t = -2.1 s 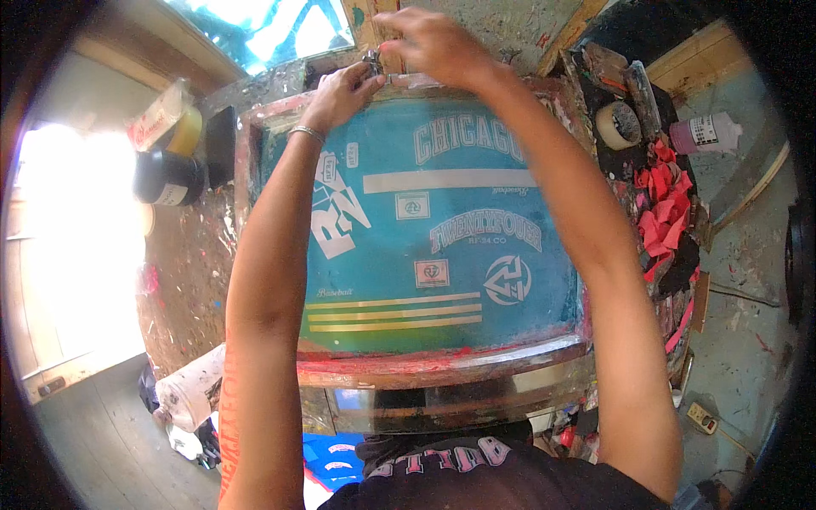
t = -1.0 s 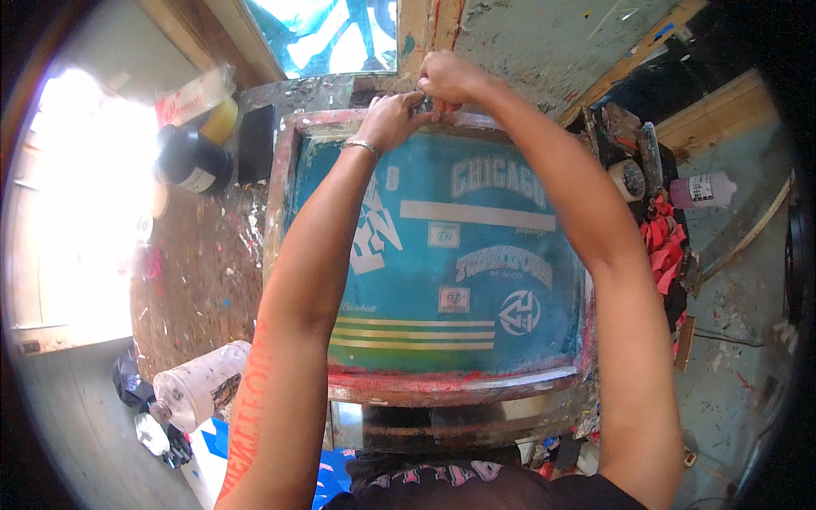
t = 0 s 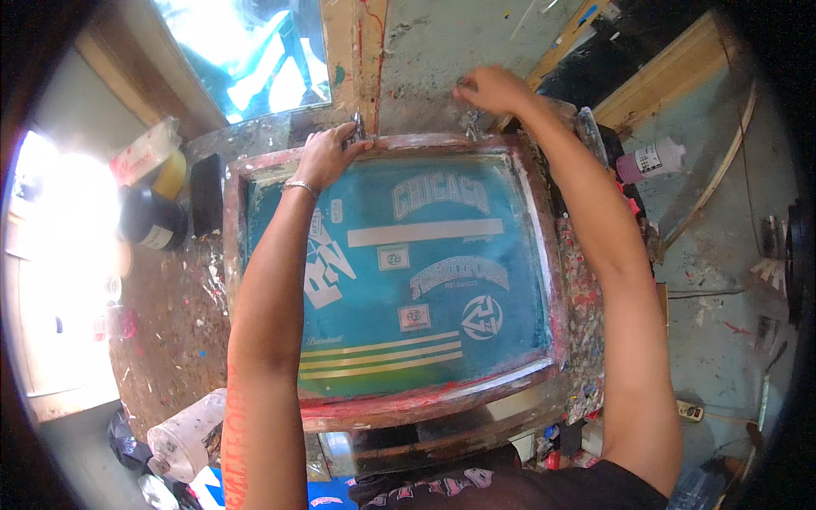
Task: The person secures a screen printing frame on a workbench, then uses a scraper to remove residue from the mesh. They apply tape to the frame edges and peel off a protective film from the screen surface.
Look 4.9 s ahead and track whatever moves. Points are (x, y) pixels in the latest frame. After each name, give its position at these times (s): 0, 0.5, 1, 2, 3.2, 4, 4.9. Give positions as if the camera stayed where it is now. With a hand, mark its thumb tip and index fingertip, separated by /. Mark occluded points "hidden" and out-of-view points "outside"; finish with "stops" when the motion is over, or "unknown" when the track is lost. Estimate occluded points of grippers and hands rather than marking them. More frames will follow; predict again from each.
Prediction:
left hand: (370, 144)/(354, 131) (365, 147)/(348, 130) (364, 144)/(346, 137) (382, 321)/(373, 283) (339, 410)/(329, 389) (304, 440)/(293, 435) (305, 445)/(295, 441)
right hand: (451, 90)/(470, 93) (453, 113)/(476, 116) (451, 120)/(468, 117) (476, 248)/(474, 216) (532, 327)/(549, 295) (470, 109)/(487, 118) (468, 109)/(475, 109)

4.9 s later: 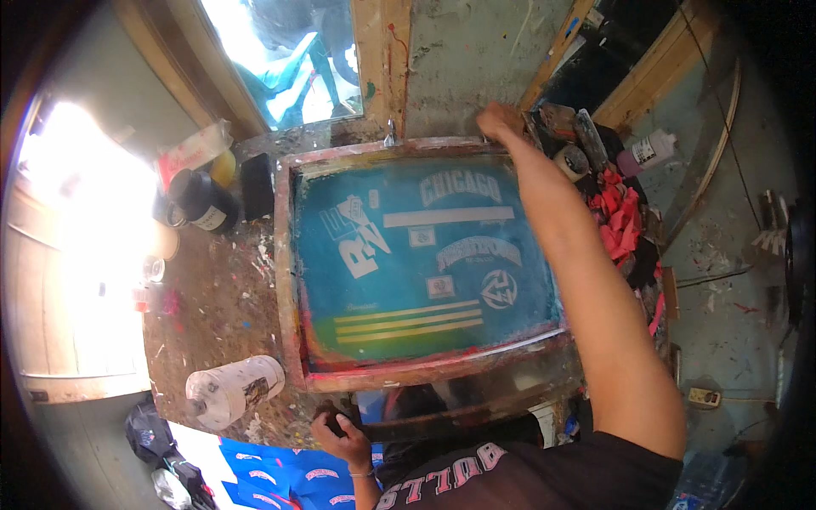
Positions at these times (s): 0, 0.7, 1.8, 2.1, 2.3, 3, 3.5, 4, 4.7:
right hand: (483, 117)/(489, 117) (488, 132)/(486, 124) (482, 120)/(494, 120) (481, 118)/(492, 125) (483, 118)/(498, 128) (398, 129)/(406, 127) (389, 117)/(402, 121) (402, 134)/(396, 127) (385, 126)/(404, 129)

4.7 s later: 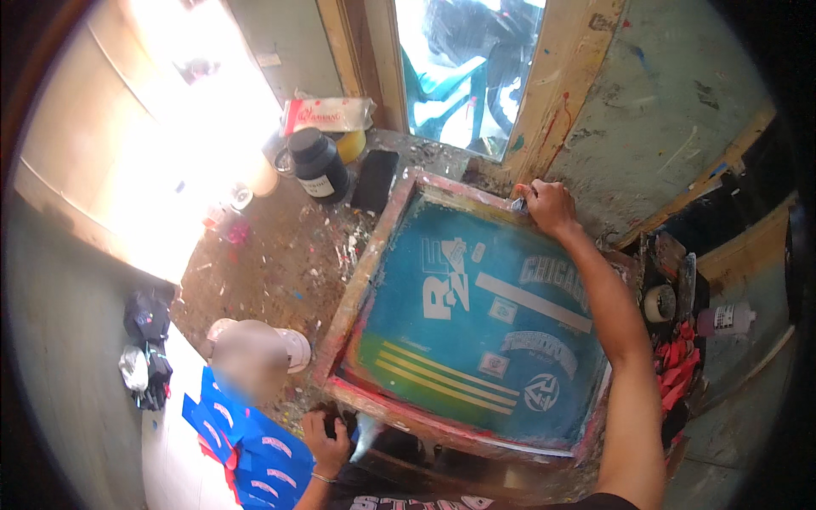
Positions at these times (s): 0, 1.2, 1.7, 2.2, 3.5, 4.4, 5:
left hand: (337, 423)/(327, 415) (361, 423)/(350, 416) (364, 424)/(354, 415) (360, 427)/(351, 419) (347, 428)/(337, 420) (359, 433)/(353, 426) (361, 432)/(356, 425)
right hand: (518, 185)/(534, 196) (374, 179)/(403, 168) (385, 177)/(410, 159) (549, 191)/(551, 175) (526, 182)/(541, 199) (538, 177)/(555, 194) (539, 176)/(548, 190)

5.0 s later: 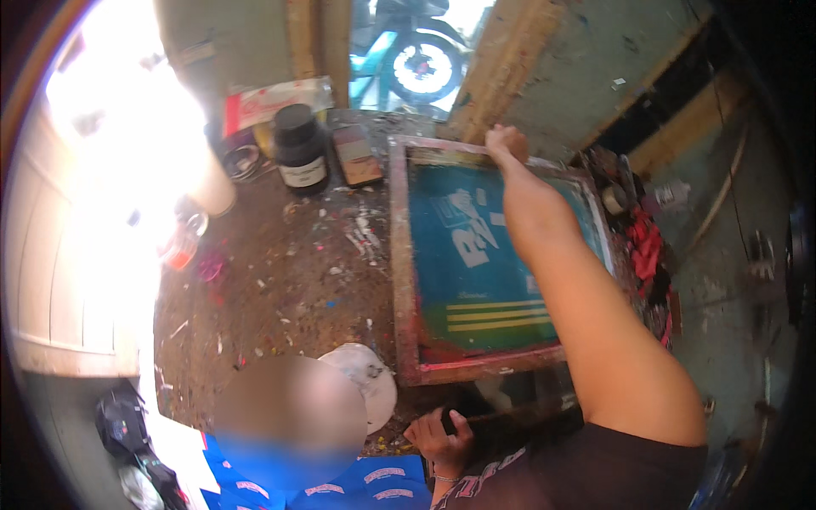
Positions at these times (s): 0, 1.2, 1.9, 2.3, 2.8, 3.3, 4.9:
metal clamp screw: (497, 143) (481, 143) stops
left hand: (451, 413)/(442, 409) (435, 416)/(427, 414) (441, 415)/(432, 416) (422, 412)/(412, 411) (487, 380)/(479, 354) (487, 362)/(490, 344) (497, 379)/(487, 362)
right hand: (496, 126)/(503, 137) (558, 151)/(568, 163) (560, 152)/(566, 160) (581, 179)/(585, 172) (639, 384)/(635, 394) (637, 346)/(646, 338) (652, 263)/(667, 247)

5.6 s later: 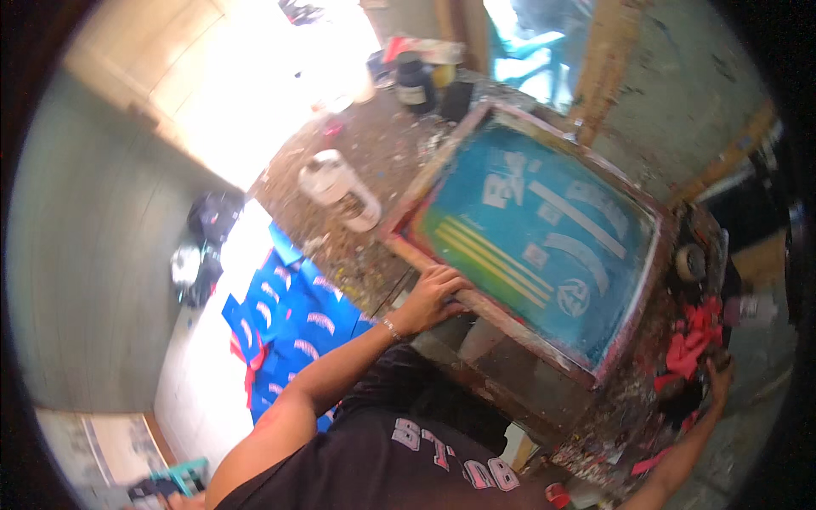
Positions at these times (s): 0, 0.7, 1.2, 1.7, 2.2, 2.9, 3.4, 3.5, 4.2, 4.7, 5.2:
roll of clear tape: (691, 263) (691, 263) (691, 263) (693, 256) (565, 311) (479, 406) (478, 452) (481, 455) outside outside (606, 457)
strip of clear tape: hidden hidden hidden hidden hidden hidden (440, 357) (444, 360) (301, 438) (162, 302) (197, 266)
left hand: (466, 310)/(471, 285) (464, 301)/(465, 279) (462, 299)/(463, 277) (466, 305)/(474, 284) (547, 317)/(571, 275) (472, 377)/(476, 374) (409, 285)/(413, 286) (405, 274)/(406, 277) (179, 221)/(192, 210) (151, 220)/(165, 200) (237, 158)/(241, 135)
right hand: (710, 354)/(730, 342) (707, 348)/(725, 347) (686, 338)/(715, 334) (681, 267)/(688, 265) (555, 356)/(568, 339) (463, 428)/(477, 418) (450, 461)/(489, 445) (455, 461)/(496, 442) outside outside (580, 447)/(621, 432)

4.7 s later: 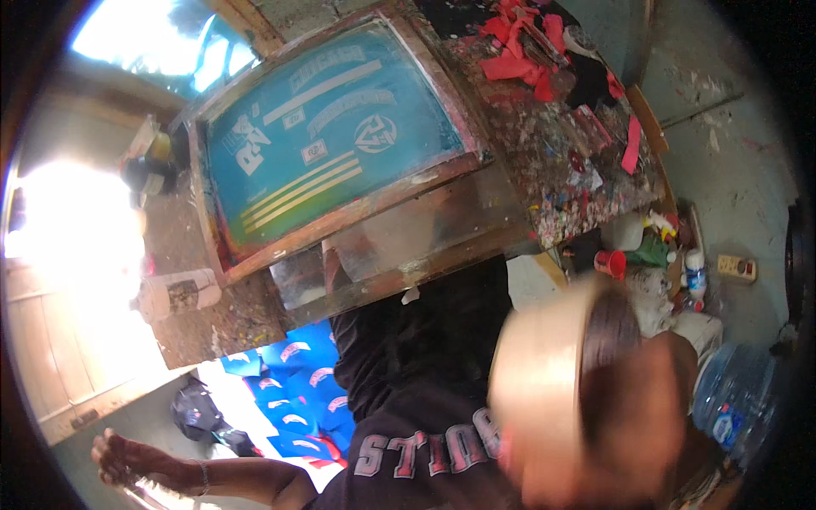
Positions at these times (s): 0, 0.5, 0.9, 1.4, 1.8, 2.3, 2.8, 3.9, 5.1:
roll of clear tape: (565, 376) (581, 193) (576, 199) stops
strip of clear tape: (172, 497) (156, 451) (114, 408) (368, 166) (404, 117) (402, 114) (403, 114) (406, 115) (389, 106)
black rag: (588, 82) (588, 82) (588, 82) (588, 82) (588, 82) (588, 82) (588, 82) (588, 82) (527, 65)
left hand: (109, 456)/(102, 437) (93, 363)/(85, 350) (62, 297)/(70, 323) (179, 98)/(179, 84) (371, 62)/(364, 52) (368, 64)/(364, 57) (379, 66)/(356, 51) (431, 152)/(396, 96) (347, 290)/(330, 268)
right hand: (551, 375)/(543, 363) (551, 215)/(561, 163) (559, 446)/(593, 434) (490, 240)/(486, 223) (461, 231)/(445, 203) (457, 212)/(440, 195) (456, 211)/(440, 193) (425, 204)/(412, 191) (525, 60)/(505, 31)

